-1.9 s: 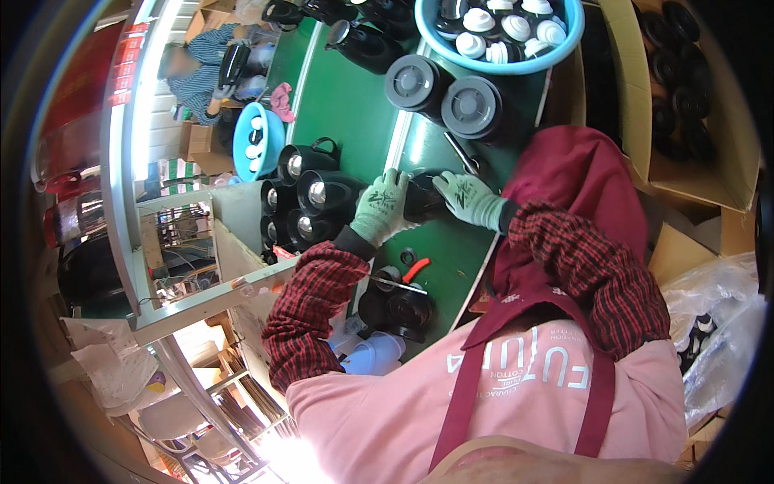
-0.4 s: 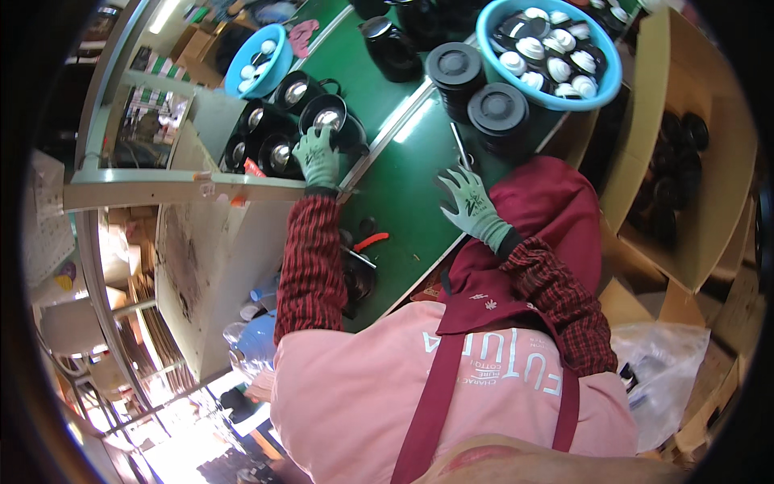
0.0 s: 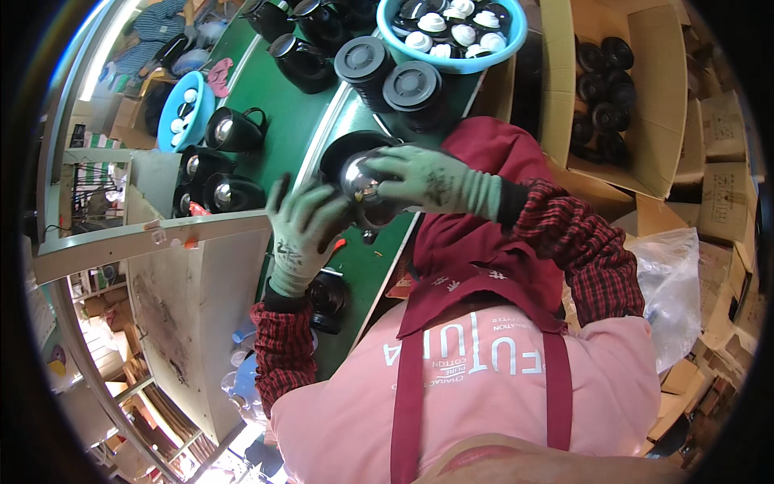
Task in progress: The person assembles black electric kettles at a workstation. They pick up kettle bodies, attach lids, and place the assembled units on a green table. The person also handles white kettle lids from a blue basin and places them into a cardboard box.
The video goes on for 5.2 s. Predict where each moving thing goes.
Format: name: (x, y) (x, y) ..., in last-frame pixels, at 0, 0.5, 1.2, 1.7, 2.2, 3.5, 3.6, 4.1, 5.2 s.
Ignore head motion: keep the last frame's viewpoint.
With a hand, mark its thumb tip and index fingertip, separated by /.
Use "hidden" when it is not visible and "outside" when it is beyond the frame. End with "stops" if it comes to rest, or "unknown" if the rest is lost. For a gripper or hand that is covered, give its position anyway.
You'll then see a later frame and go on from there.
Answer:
black kettle body: (365, 179) (444, 208) (426, 218) (371, 218) (389, 203) (406, 203) (395, 212) (418, 210) (419, 203)
round black base cap: (411, 85) (411, 85) (411, 85) (407, 86) (434, 158) (470, 175) (456, 186) (482, 183) (483, 178)
left hand: (338, 214)/(334, 187) (414, 235)/(403, 196) (406, 244)/(404, 207) (390, 243)/(376, 212) (391, 231)/(382, 198) (384, 236)/(383, 209) (386, 235)/(386, 211) (386, 210)/(372, 171) (396, 217)/(389, 185)
right hand: (399, 200)/(375, 183) (498, 205)/(490, 178) (482, 212)/(463, 174) (392, 109)/(395, 58) (427, 205)/(421, 124) (457, 183)/(449, 132) (451, 206)/(443, 140) (459, 168)/(444, 140) (482, 169)/(472, 127)

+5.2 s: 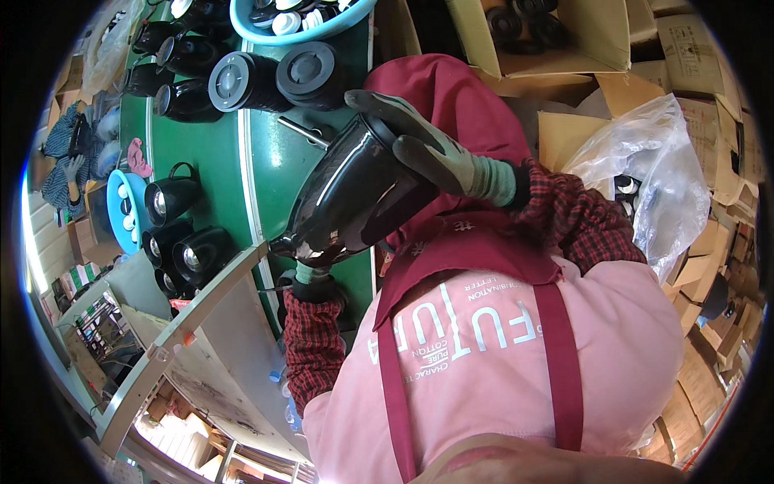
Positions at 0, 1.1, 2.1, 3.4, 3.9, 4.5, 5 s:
black kettle body: (354, 194) (424, 168) (433, 144) (432, 152) stops
round black base cap: (399, 148) hidden (426, 136) (417, 144) stops
metal T-handle wrench: (308, 134) (308, 134) (329, 134) (412, 131) (433, 124) (382, 155) (384, 149)
left hand: (339, 219)/(321, 187) (446, 204)/(416, 186) (334, 153)/(322, 129) (395, 82)/(399, 72) (360, 75)/(325, 60) (384, 180)/(390, 153) (380, 159)/(371, 152)
right hand: (390, 143)/(361, 99) (456, 156)/(413, 134) (416, 130)/(400, 106) (434, 217)/(421, 211) (377, 84)/(357, 59) (322, 127)/(332, 120) (339, 136)/(344, 131)

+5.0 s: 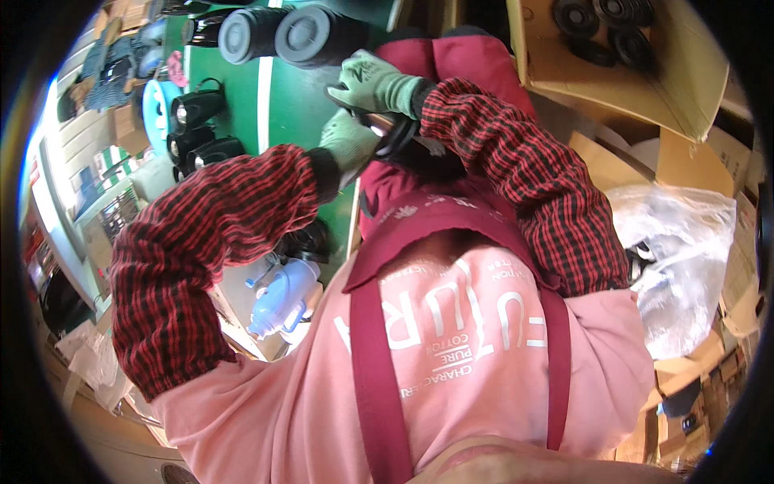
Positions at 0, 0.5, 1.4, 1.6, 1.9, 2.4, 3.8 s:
black kettle body: (417, 148) (417, 148) (311, 183) (301, 146) (305, 131) (292, 129) (266, 145)
metal T-handle wrench: (374, 123) (371, 116) (332, 95) (332, 77) (311, 90) stops
black and white kettle lid: hidden hidden hidden hidden hidden outside (278, 168)
left hand: (370, 131)/(368, 119) (368, 115)/(384, 97) (283, 210)/(277, 182) (284, 166)/(293, 149) (293, 137)/(314, 117) (301, 150)/(268, 146) (300, 174)/(256, 165)
right hand: (337, 100)/(348, 93) (375, 115)/(402, 104) (362, 93)/(356, 78) (360, 89)/(360, 64) (328, 134)/(319, 107) outside (332, 156)/(332, 123)

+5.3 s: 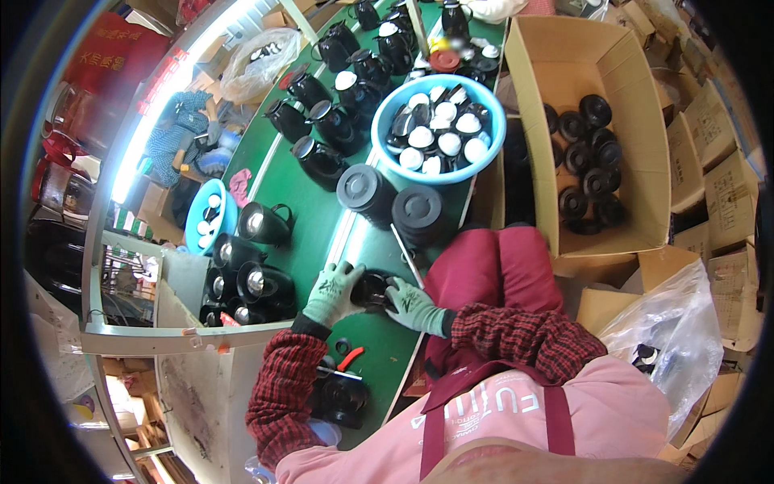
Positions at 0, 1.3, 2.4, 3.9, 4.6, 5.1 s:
black kettle body: (376, 290) (373, 286) (296, 216) (309, 201) stops
black kettle body: (266, 286) (266, 286) hidden (464, 328) (381, 322) (396, 320)
round black base cap: (417, 207) (417, 207) (417, 207) (417, 207) (415, 205) (416, 271)
black and white kettle lid: (369, 289) (364, 283) (273, 207) (288, 188) stops
left hand: (365, 309)/(361, 266) (366, 309)/(351, 267) (287, 213)/(282, 186) (435, 348)/(428, 310) (411, 343)/(392, 320) (417, 345)/(400, 318)
right hand: (386, 310)/(389, 291) (387, 309)/(387, 288) (427, 295)/(419, 284) (496, 287)/(491, 284) (406, 212)/(409, 175) (423, 290)/(402, 235)

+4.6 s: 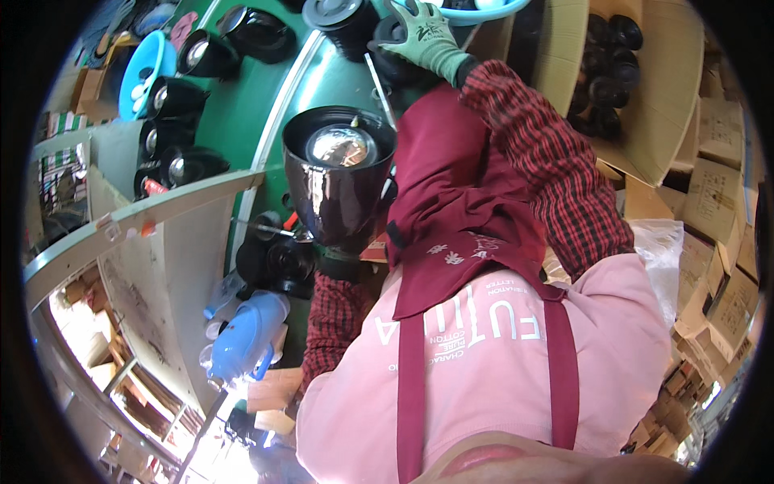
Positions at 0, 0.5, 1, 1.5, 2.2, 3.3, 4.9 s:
black kettle body: (339, 175) (359, 173) (392, 168) (408, 174) (414, 173) (454, 169) (493, 154)
round black base cap: (399, 39) (404, 108) (446, 133) (472, 149) (487, 139) (517, 141) hidden
left hand: (372, 202)/(351, 173) (380, 205)/(362, 172) (381, 212)/(369, 171) (372, 206)/(365, 170) (370, 203)/(363, 171) (405, 182)/(406, 151) (464, 208)/(468, 126)
right hand: (384, 46)/(395, 6) (408, 135)/(387, 61) (449, 161)/(429, 95) (469, 174)/(450, 102) (477, 177)/(455, 108) (498, 142)/(482, 95) (484, 168)/(489, 118)

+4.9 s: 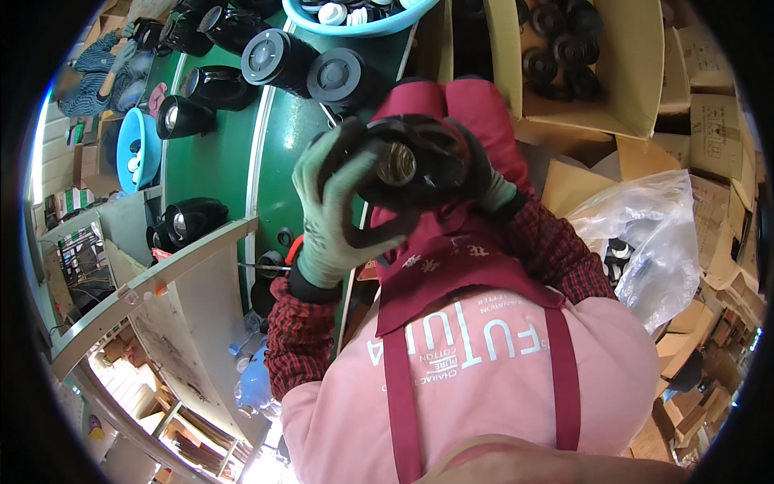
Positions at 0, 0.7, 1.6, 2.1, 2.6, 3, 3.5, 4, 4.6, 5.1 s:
black kettle body: (411, 163) (421, 190) (464, 152) (445, 162) (451, 168) stops
round black base cap: hidden hidden (464, 119) (436, 153) (449, 157) stops
metal T-handle wrench: (330, 116) (330, 116) (330, 116) (319, 159) (442, 122) (439, 145) (457, 142) (409, 153) (459, 153) (441, 164)
left hand: (407, 221)/(373, 146) (447, 243)/(415, 198) (375, 166)/(349, 139) (323, 161)/(316, 155) (404, 140)/(428, 100) (416, 163)/(431, 134) (455, 96)/(455, 67) (409, 168)/(403, 151) (428, 164)/(445, 142) (425, 161)/(450, 153)
right hand: (440, 170)/(437, 117) (436, 202)/(430, 147) (445, 116)/(445, 84) (431, 130)/(422, 102) (501, 75)/(456, 75) (452, 186)/(440, 180) (417, 198)/(408, 171) (376, 121)/(381, 112) (477, 168)/(482, 162) (437, 195)/(440, 202)

